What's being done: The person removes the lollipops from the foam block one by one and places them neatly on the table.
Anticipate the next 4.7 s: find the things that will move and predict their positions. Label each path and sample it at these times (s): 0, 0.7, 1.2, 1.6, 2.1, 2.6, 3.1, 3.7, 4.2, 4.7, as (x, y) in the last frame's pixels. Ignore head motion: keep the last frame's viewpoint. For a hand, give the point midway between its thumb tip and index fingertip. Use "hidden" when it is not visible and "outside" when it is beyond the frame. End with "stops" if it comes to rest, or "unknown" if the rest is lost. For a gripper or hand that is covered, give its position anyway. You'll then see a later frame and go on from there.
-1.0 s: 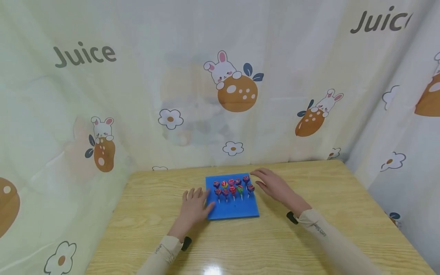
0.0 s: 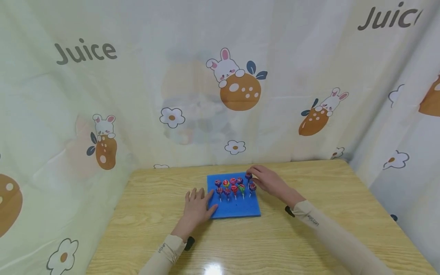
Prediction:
purple lollipop: (249, 177) (262, 178) (261, 190) (259, 191) stops
right hand: (255, 175) (266, 174) (265, 186) (264, 187) (263, 187) (264, 183) (262, 182) (259, 188) (257, 186) (258, 182)

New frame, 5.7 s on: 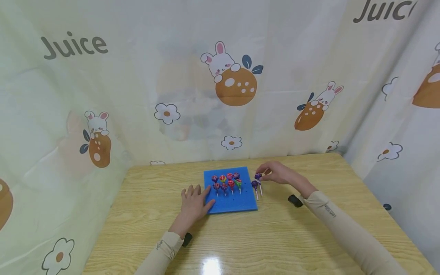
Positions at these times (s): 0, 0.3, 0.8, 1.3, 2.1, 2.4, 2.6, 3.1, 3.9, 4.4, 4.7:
purple lollipop: (258, 179) (263, 181) (262, 186) stops
purple lollipop: (236, 176) (236, 176) (236, 176) (236, 176) (236, 176) (236, 176) (236, 176) (236, 177) (238, 173) (240, 167) (244, 174)
right hand: (263, 175) (268, 177) (267, 182) (267, 183) (266, 178) (260, 175) (253, 174) (243, 176) (244, 172) (247, 165) (251, 171)

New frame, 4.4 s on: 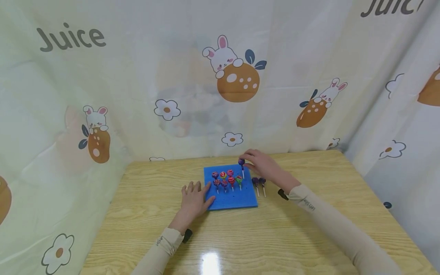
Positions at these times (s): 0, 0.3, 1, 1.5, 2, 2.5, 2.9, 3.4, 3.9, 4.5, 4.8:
purple lollipop: (241, 164) (246, 171) (255, 175) (270, 179) (270, 186) stops
right hand: (248, 162) (251, 168) (260, 172) (273, 176) (274, 180) (272, 175) (268, 173) (250, 174) (244, 178) (244, 176) (247, 175)

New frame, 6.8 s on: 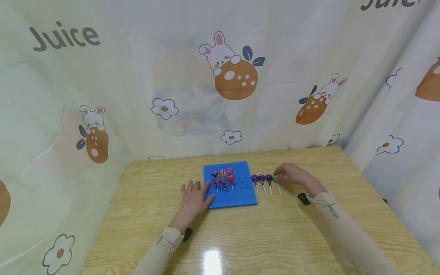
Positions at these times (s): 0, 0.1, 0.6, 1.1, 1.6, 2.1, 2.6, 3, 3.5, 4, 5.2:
pink lollipop: (230, 171) (230, 171) (230, 171) (230, 171) (230, 171) (230, 171) (230, 170) (229, 169) (236, 166) (269, 173) (282, 182)
right hand: (280, 177) (279, 177) (279, 175) (275, 171) (261, 170) (241, 170) (236, 170) (235, 168) (242, 165) (273, 171) (288, 179)

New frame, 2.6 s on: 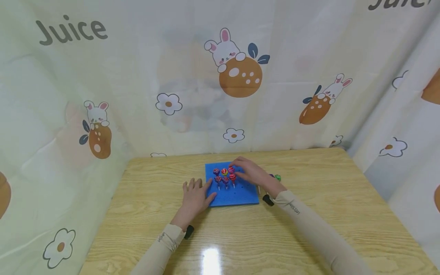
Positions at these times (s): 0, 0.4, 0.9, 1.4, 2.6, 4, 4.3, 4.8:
pink lollipop: (232, 169) (231, 167) (238, 164) (271, 171) (284, 181) stops
right hand: (238, 169) (237, 167) (244, 163) (276, 170) (290, 179) (277, 169) (261, 166) (244, 171)

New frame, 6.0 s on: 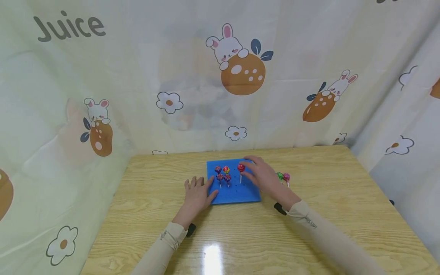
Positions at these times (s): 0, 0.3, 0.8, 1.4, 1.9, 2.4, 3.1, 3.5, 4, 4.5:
red lollipop: (241, 170) (254, 169) (277, 174) (296, 180) (293, 179) stops
right hand: (247, 167) (259, 169) (281, 173) (301, 178) (298, 178) (298, 172) (292, 170) (280, 170) (250, 170) (233, 169)

